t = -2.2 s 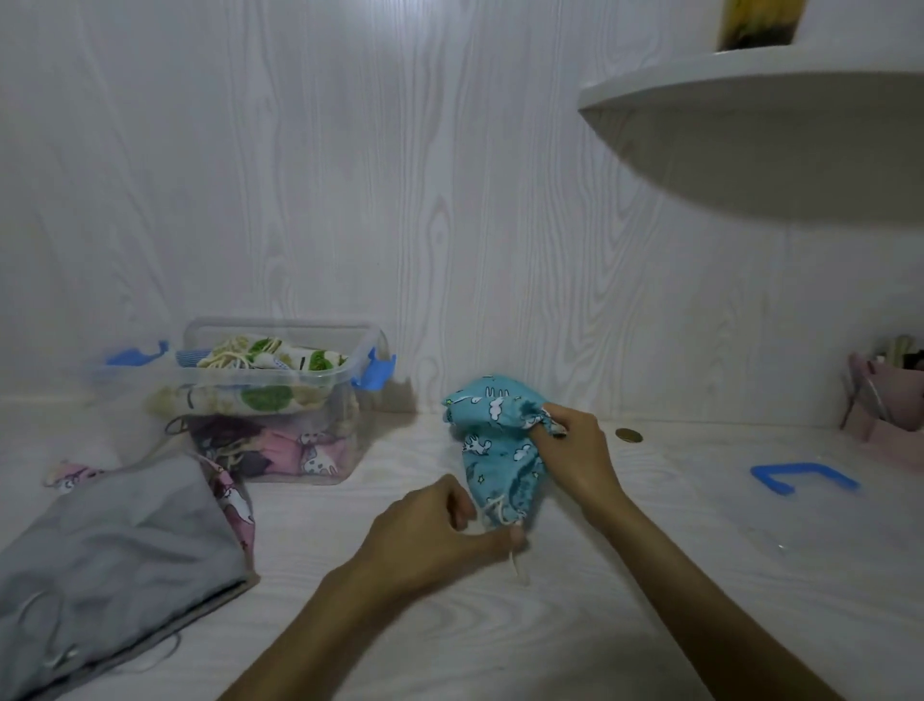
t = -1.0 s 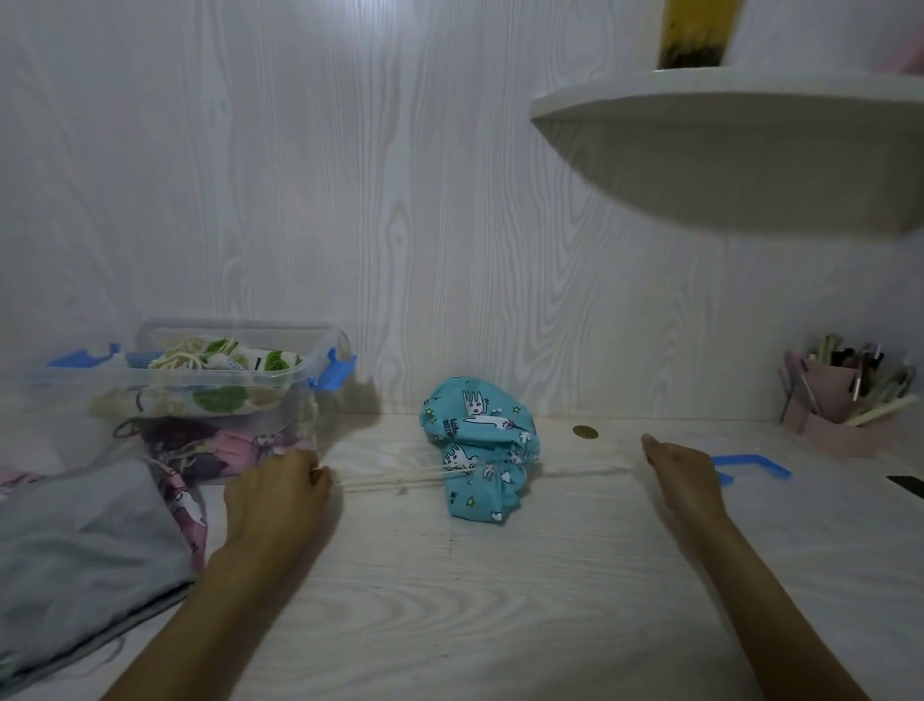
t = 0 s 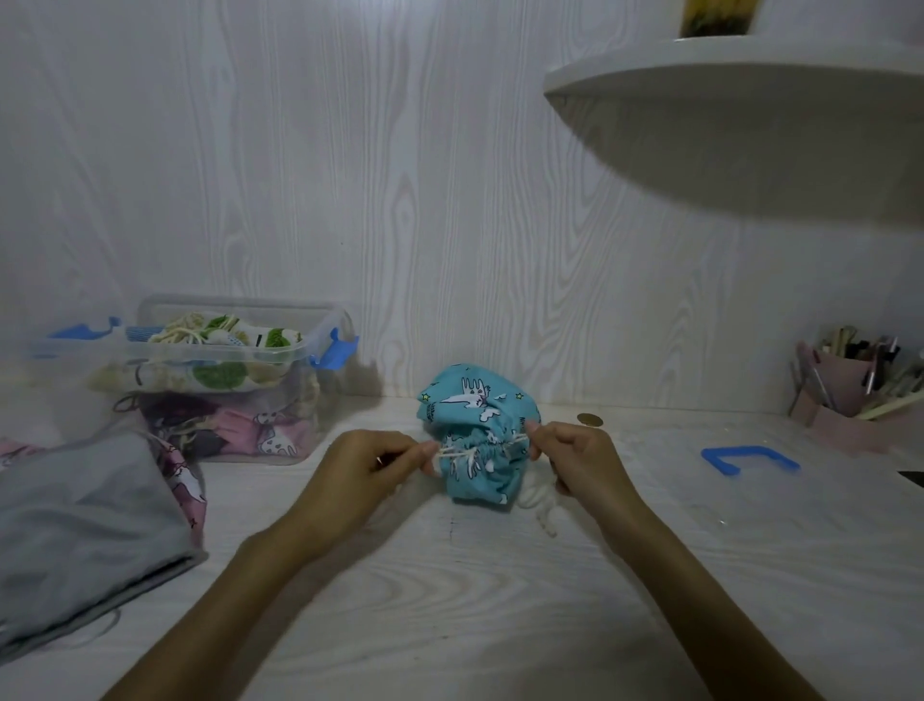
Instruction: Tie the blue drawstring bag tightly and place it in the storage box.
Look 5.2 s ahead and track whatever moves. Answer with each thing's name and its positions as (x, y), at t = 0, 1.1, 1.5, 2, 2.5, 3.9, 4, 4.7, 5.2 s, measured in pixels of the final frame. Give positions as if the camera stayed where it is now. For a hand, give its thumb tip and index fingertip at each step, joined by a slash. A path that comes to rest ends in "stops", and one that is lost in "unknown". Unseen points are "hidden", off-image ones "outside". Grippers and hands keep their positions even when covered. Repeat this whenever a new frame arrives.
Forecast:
blue patterned drawstring bag: (479, 432) (460, 424) (475, 372) (450, 418) (457, 425) (471, 426) (471, 423) (468, 411) (471, 415)
left hand: (433, 446)/(433, 477) (405, 411)/(422, 414) (421, 294)/(437, 293) (419, 327)/(435, 329) (447, 346)/(463, 356) (463, 345)/(481, 358) (461, 336)/(480, 348) (456, 348)/(452, 343) (442, 354)/(442, 340)
right hand: (529, 418)/(533, 460) (491, 423)/(492, 450) (501, 256)/(504, 289) (441, 355)/(459, 379) (488, 325)/(501, 357) (503, 314)/(501, 356) (492, 305)/(495, 351) (455, 351)/(442, 339) (450, 366)/(454, 373)

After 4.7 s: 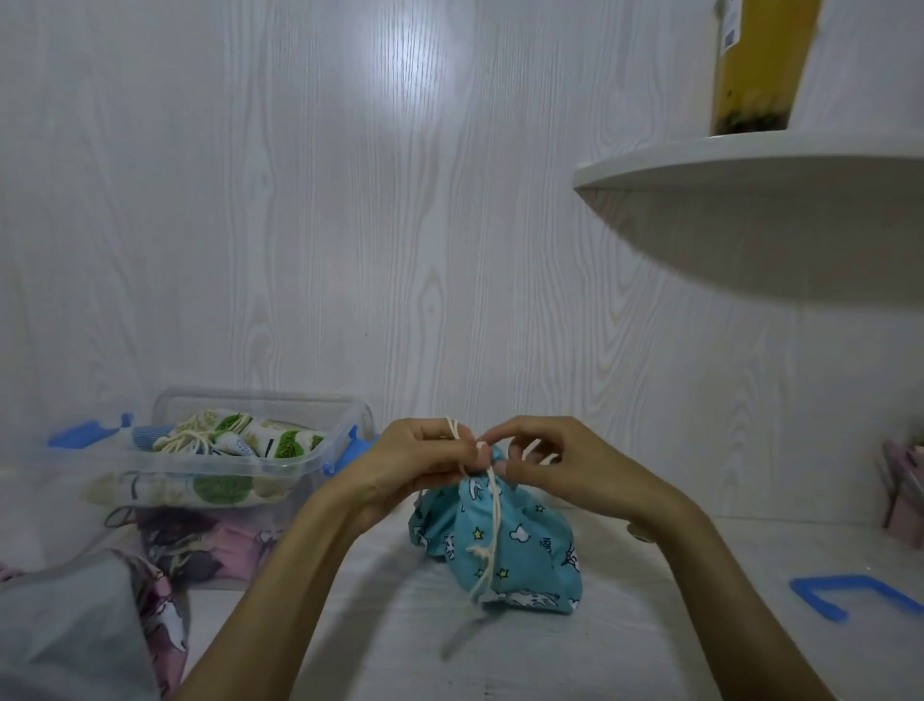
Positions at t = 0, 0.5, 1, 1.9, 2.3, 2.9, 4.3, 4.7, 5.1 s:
blue patterned drawstring bag: (505, 542) (508, 544) (506, 541) (507, 553) (503, 566) (500, 541) (509, 549) (503, 555) (496, 549)
left hand: (490, 460)/(485, 456) (472, 464)/(473, 447) (491, 447)/(480, 440) (505, 462)/(508, 454) (509, 485)/(513, 477) (493, 448)/(487, 442) (503, 457)/(503, 457) (503, 462)/(496, 465) (469, 444)/(465, 452)
right hand: (489, 465)/(473, 449) (483, 482)/(487, 490) (489, 461)/(468, 434) (514, 488)/(501, 484) (502, 396)/(499, 389) (494, 444)/(486, 470) (515, 460)/(507, 474) (520, 451)/(526, 443) (609, 511)/(590, 467)

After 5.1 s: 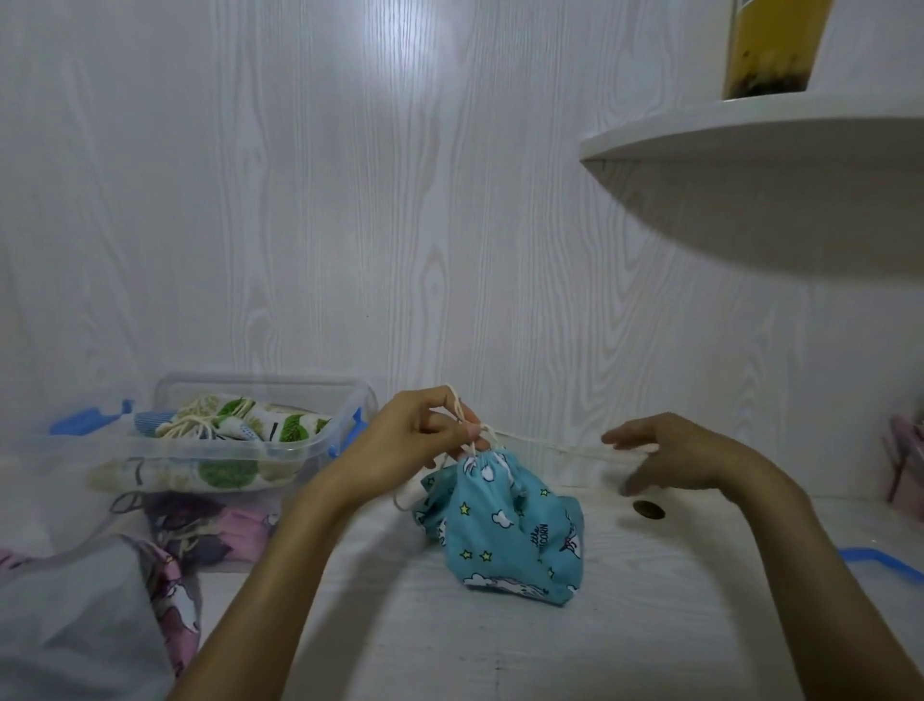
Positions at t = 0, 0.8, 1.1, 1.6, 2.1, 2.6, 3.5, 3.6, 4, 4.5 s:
blue patterned drawstring bag: (505, 529) (509, 513) (506, 503) (501, 512) (512, 553) (527, 568) (520, 546) (520, 545) (517, 535) (516, 536)
left hand: (477, 425)/(473, 433) (486, 408)/(493, 410) (461, 395)/(474, 398) (446, 394)/(461, 390) (545, 478)/(555, 515) (549, 470)/(575, 520) (510, 439)/(527, 467) (515, 441)/(531, 469) (505, 441)/(516, 454) (507, 443)/(514, 437)
right hand: (617, 490)/(598, 447) (505, 421)/(518, 423) (535, 424)/(542, 433) (507, 452)/(520, 476) (538, 400)/(556, 445) (522, 418)/(507, 392) (559, 417)/(558, 421) (575, 417)/(570, 421) (581, 481)/(562, 494) (501, 461)/(511, 469)

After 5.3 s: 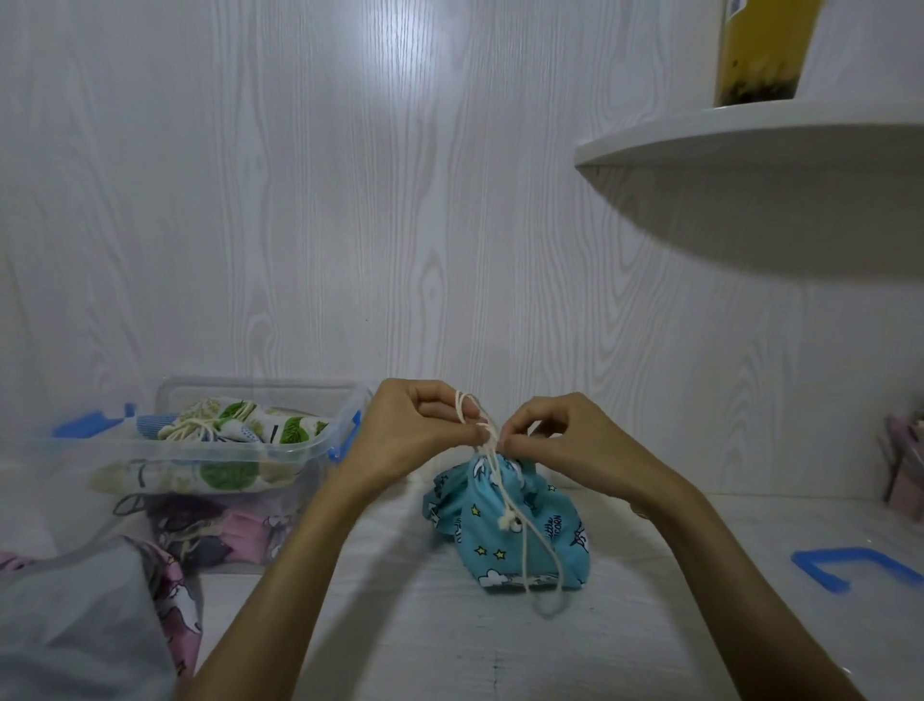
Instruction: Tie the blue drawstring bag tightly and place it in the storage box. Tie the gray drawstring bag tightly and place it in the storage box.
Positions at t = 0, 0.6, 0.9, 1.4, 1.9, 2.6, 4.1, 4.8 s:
blue patterned drawstring bag: (514, 525) (509, 519) (509, 497) (495, 542) (494, 545) (325, 304) (271, 403) (271, 403)
gray drawstring bag: (77, 630) (77, 630) (77, 630) (77, 630) (77, 630) (77, 630) outside (457, 481)
left hand: (486, 439)/(480, 417) (501, 426)/(493, 420) (481, 396)/(476, 410) (474, 489)/(450, 503) (503, 557)/(479, 494) (286, 278)/(285, 263) outside (378, 410)/(377, 445)
right hand: (491, 444)/(492, 450) (503, 434)/(490, 434) (537, 392)/(531, 404) (532, 522)/(537, 530) (509, 537)/(512, 480) (387, 294)/(384, 265) outside/(161, 681) (548, 369)/(525, 386)

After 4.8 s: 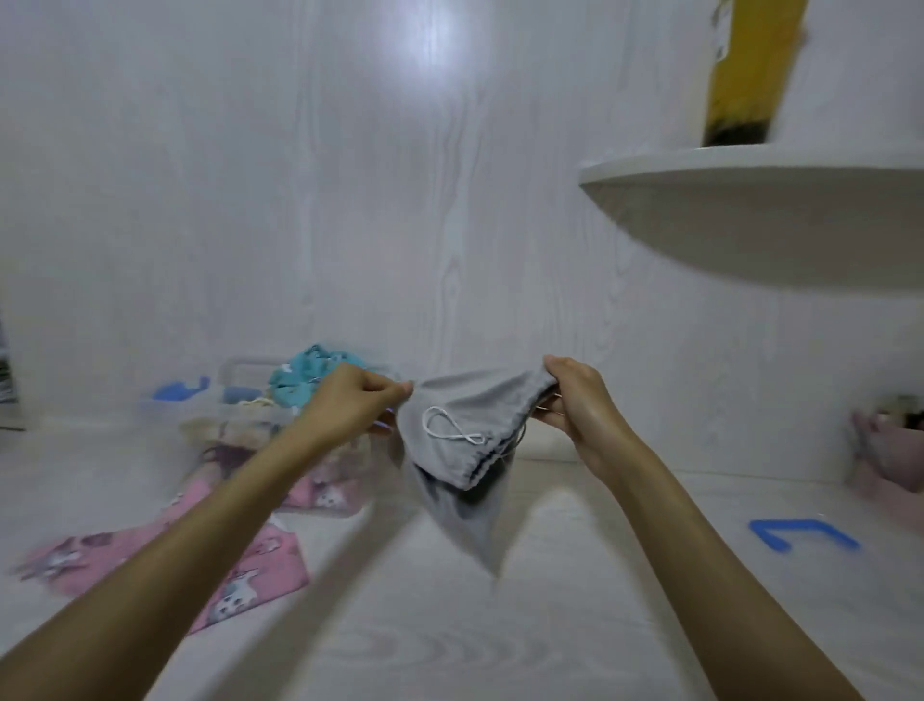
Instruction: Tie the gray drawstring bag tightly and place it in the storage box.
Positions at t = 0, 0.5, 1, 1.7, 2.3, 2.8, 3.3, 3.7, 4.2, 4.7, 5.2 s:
gray drawstring bag: (469, 441) (495, 483) (468, 492) (495, 492) (493, 494) (490, 495) (484, 497) (487, 487) (483, 449) (487, 463) (511, 480)
left hand: (410, 387)/(409, 413) (487, 520)/(497, 498) (451, 534)/(442, 516) (356, 510)/(362, 518) (471, 527)/(459, 555) (423, 517)/(413, 535) (477, 513)/(467, 556) (446, 473)/(456, 483) (449, 362)/(465, 361) (488, 405)/(506, 418) (550, 448)/(539, 475)
right hand: (543, 359)/(525, 372) (531, 497)/(499, 477) (532, 539)/(521, 542) (662, 531)/(656, 535) (542, 525)/(542, 529) (553, 538)/(551, 544) (518, 528)/(513, 522) (513, 518)/(510, 527) (507, 423)/(510, 445) (532, 454)/(551, 475) (514, 396)/(539, 430)

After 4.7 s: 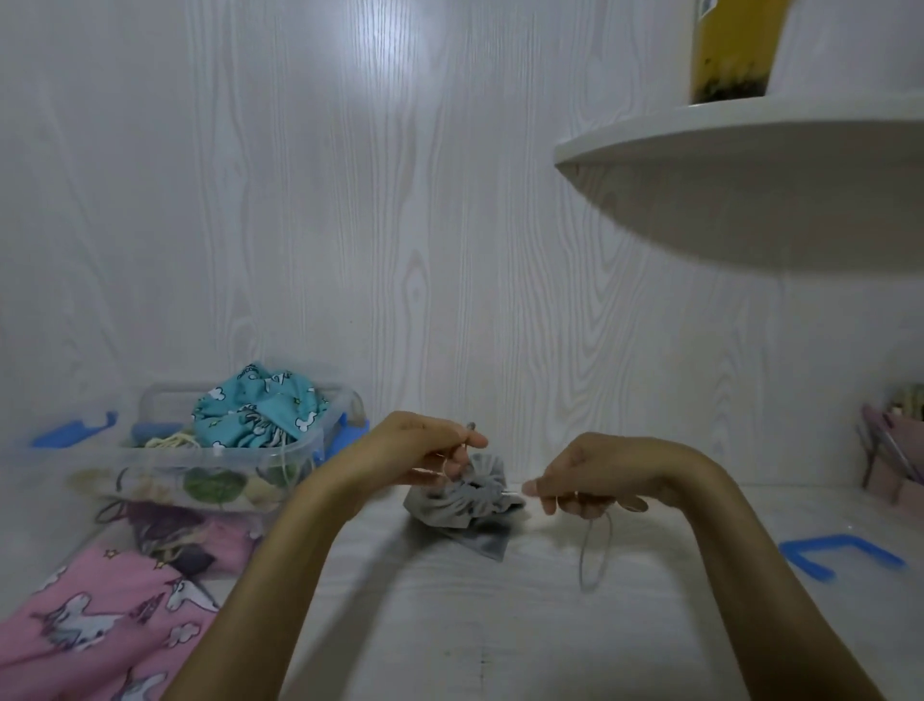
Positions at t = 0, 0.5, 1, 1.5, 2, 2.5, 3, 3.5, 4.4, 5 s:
gray drawstring bag: (466, 506) (497, 528) (484, 516) (467, 511) (467, 511) (465, 507) (469, 503) (472, 492) (480, 513) (475, 507)
left hand: (464, 429)/(487, 443) (544, 479)/(532, 513) (523, 443)/(521, 498) (477, 431)/(489, 446) (475, 444)/(477, 428) (478, 425)/(471, 404) (492, 425)/(481, 422) (465, 420)/(448, 436) (461, 403)/(449, 425) (496, 413)/(505, 404)
right hand: (522, 489)/(547, 514) (496, 417)/(531, 459) (546, 444)/(491, 420) (531, 425)/(520, 427) (492, 452)/(492, 438) (486, 430)/(472, 456) (497, 427)/(487, 432) (563, 363)/(560, 396) (477, 445)/(474, 444) (479, 407)/(471, 406)

